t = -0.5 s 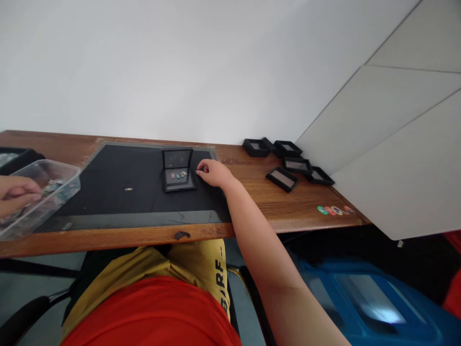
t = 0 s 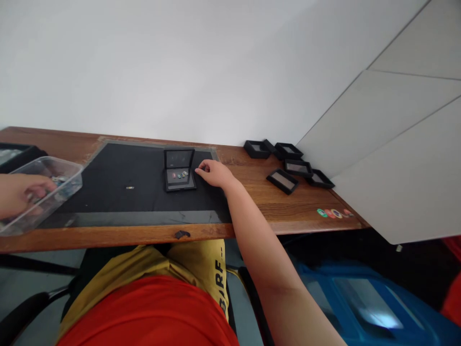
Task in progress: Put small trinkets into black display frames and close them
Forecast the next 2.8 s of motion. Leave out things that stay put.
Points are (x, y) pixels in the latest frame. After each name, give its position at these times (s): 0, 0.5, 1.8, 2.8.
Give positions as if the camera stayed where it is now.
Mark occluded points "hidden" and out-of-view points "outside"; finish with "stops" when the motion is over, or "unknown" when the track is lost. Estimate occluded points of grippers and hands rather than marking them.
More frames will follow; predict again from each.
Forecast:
small silvery trinket: (130, 188) (130, 188) (134, 186) (173, 176)

